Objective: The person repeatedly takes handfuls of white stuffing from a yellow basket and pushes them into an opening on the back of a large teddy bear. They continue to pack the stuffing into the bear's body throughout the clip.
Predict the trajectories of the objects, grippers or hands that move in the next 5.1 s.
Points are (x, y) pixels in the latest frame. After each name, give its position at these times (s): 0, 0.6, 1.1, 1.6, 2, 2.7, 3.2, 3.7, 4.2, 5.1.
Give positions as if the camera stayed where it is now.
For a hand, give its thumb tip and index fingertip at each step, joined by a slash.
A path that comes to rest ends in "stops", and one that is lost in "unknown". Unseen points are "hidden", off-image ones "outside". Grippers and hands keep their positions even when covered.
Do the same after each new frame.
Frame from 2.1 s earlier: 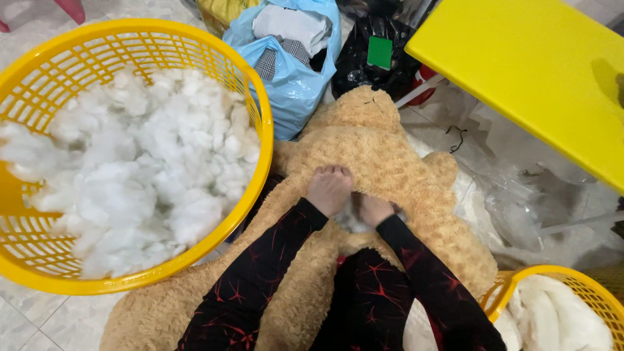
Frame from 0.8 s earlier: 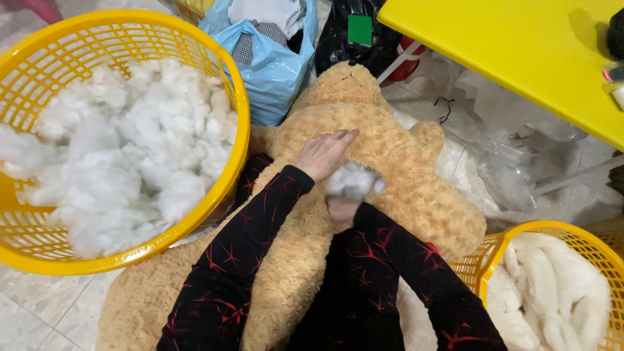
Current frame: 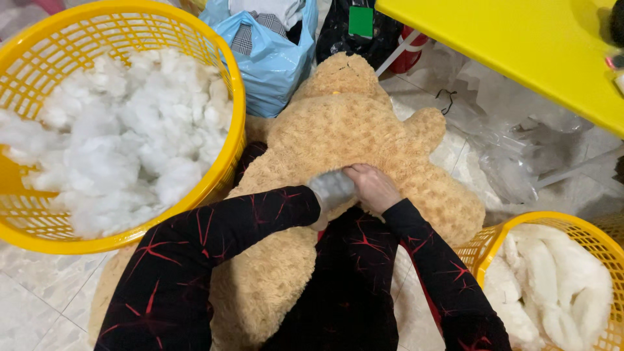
large tan teddy bear: (302, 185) (300, 191) (300, 198) (302, 197) (298, 186) (300, 192) (300, 192) (300, 192) (310, 184) (309, 192)
handful of white stuffing: hidden hidden hidden hidden hidden hidden (193, 147) (358, 172) (377, 155) (375, 156)
left hand: (320, 211)/(337, 193) (308, 169)/(308, 146) (321, 205)/(318, 154) (330, 187)/(342, 159) (338, 190)/(344, 166) (173, 178)/(175, 173) (183, 124)/(179, 120) (355, 159)/(357, 155) (335, 179)/(347, 176) (335, 175)/(329, 164)
right hand: (358, 181)/(347, 169) (300, 187)/(293, 181) (306, 190)/(299, 179) (353, 176)/(359, 152) (362, 193)/(378, 154) (218, 159)/(207, 136) (199, 160)/(198, 114) (357, 174)/(359, 158) (390, 158)/(387, 151) (397, 157)/(404, 138)

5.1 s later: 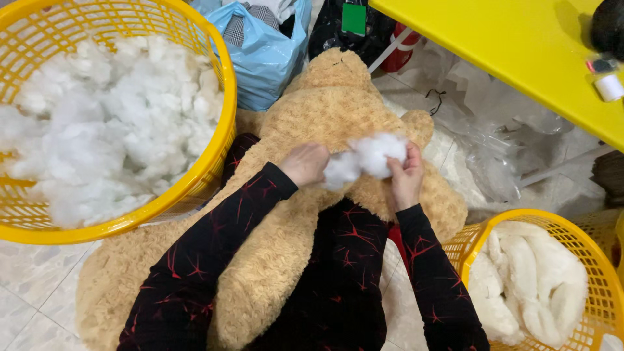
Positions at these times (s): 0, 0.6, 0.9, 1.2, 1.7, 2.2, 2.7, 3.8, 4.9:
large tan teddy bear: (302, 190) (302, 190) (302, 190) (302, 190) (293, 192) (282, 189) (266, 195) (271, 189) (291, 183)
handful of white stuffing: (369, 158) (407, 150) (353, 164) (348, 159) (327, 173) hidden hidden hidden hidden
handful of white stuffing: hidden hidden hidden hidden hidden hidden hidden (349, 142) (337, 167)
left hand: (328, 175)/(322, 164) (316, 158)/(315, 154) (346, 156)/(349, 151) (324, 183)/(320, 170) (337, 192)/(336, 184) (301, 191)/(295, 184) (169, 135)/(170, 137) (324, 139)/(326, 134) (315, 196)/(316, 186)
right hand: (390, 159)/(398, 141) (410, 153)/(411, 142) (365, 164)/(370, 155) (380, 165)/(378, 155) (340, 190)/(344, 189) (327, 192)/(335, 178) (324, 209)/(327, 170) (358, 148)/(361, 143) (314, 207)/(319, 180)

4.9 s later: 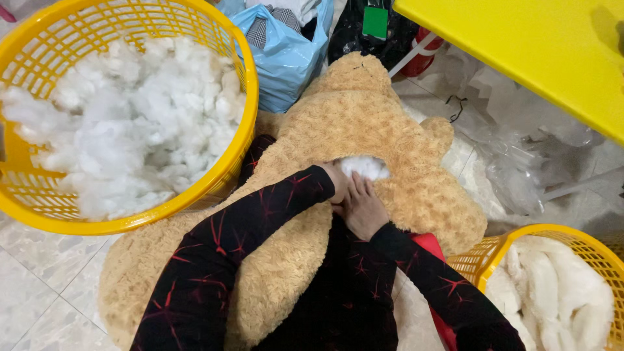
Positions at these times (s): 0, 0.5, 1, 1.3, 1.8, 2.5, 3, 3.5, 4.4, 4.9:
large tan teddy bear: (312, 183) (303, 189) (311, 188) (311, 188) (311, 188) (311, 188) (309, 180) (305, 175) (296, 190) (292, 189)
handful of white stuffing: hidden hidden hidden (142, 90) (276, 99) (383, 167) (346, 159) (344, 162) hidden hidden
left hand: (338, 197)/(338, 187) (188, 138)/(198, 126) (200, 130)/(201, 132) (151, 98)/(142, 84) (258, 79)/(269, 66) (342, 175)/(350, 154) (334, 188)/(335, 178) (344, 205)/(341, 203) (225, 134)/(232, 122) (96, 132)/(103, 113)
right hand: (336, 209)/(342, 181) (354, 172)/(348, 158) (274, 166)/(253, 145) (276, 151)/(262, 143) (316, 131)/(302, 109) (411, 169)/(415, 157) (358, 173)/(361, 170) (359, 168)/(352, 150) (364, 184)/(352, 177) (341, 168)/(327, 158)

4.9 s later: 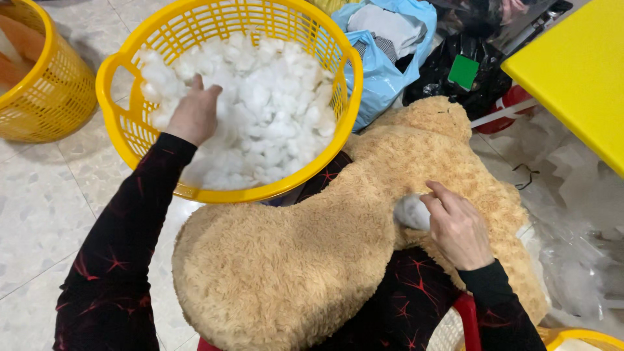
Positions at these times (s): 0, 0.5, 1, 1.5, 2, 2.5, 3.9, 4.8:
large tan teddy bear: (372, 214) (372, 217) (372, 220) (381, 219) (381, 219) (386, 212) (368, 216) (358, 216)
handful of white stuffing: hidden hidden (219, 171) (301, 79) (518, 212) (449, 210) hidden hidden
left hand: (207, 110)/(217, 94) (234, 158)/(233, 150) (222, 156)/(221, 152) (293, 87)/(293, 71) (498, 199)/(504, 192) (428, 221)/(445, 200) (371, 154)/(371, 154) (217, 128)/(209, 105)
right hand: (438, 211)/(427, 198) (429, 221)/(419, 205) (435, 240)/(429, 224) (466, 225)/(469, 205) (524, 225)/(531, 214) (461, 228)/(460, 213) (426, 224)/(427, 205) (398, 197)/(401, 171)

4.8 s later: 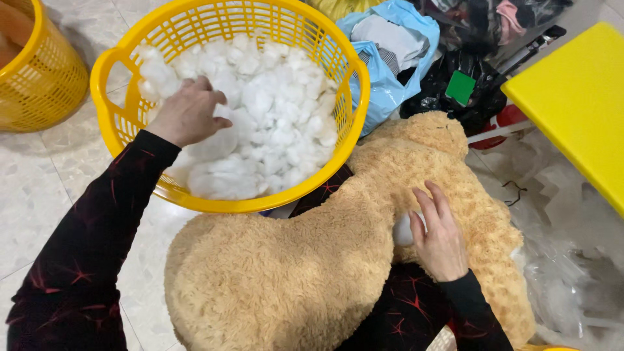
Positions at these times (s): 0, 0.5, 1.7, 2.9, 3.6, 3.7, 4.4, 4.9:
handful of white stuffing: hidden (237, 112) (418, 220) hidden hidden hidden hidden hidden
handful of white stuffing: hidden hidden hidden hidden (278, 147) (265, 135) (416, 170) (483, 220)
left hand: (230, 133)/(222, 109) (226, 108)/(224, 99) (403, 229)/(406, 205) (250, 137)/(252, 136) (268, 152)/(266, 148) (258, 135)/(257, 139) (412, 168)/(418, 157) (458, 207)/(471, 197)
right hand: (411, 214)/(417, 190) (311, 174)/(321, 132) (424, 239)/(437, 219) (242, 183)/(256, 140) (324, 138)/(326, 132) (325, 134)/(326, 121) (431, 175)/(431, 166) (496, 246)/(515, 233)

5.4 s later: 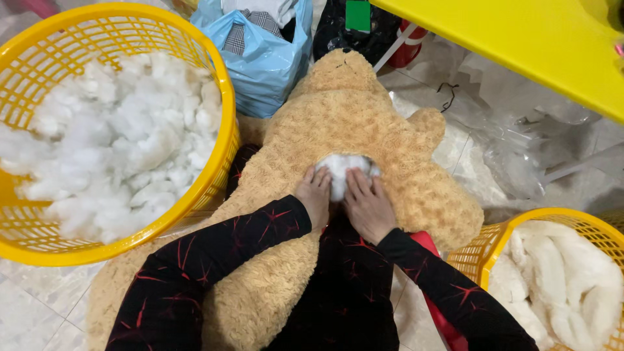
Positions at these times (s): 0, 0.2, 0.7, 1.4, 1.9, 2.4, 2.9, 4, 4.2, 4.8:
large tan teddy bear: (300, 187) (300, 185) (301, 190) (303, 193) (304, 198) (301, 200) (306, 201) (306, 201) (306, 201) (302, 195)
handful of white stuffing: hidden hidden hidden hidden hidden hidden (127, 128) (386, 161) (393, 168) (350, 180)
left hand: (327, 207)/(330, 180) (306, 207)/(304, 181) (330, 215)/(332, 200) (319, 218)/(316, 217) (313, 205)/(314, 198) (145, 147)/(146, 140) (148, 143)/(148, 139) (352, 156)/(351, 155) (353, 162)/(351, 160) (330, 204)/(342, 182)
right hand: (343, 203)/(347, 183) (348, 183)/(353, 181) (353, 206)/(351, 190) (362, 214)/(351, 197) (358, 200)/(352, 182) (241, 183)/(239, 166) (230, 181)/(229, 169) (406, 157)/(404, 157) (414, 168)/(412, 165) (372, 197)/(362, 183)

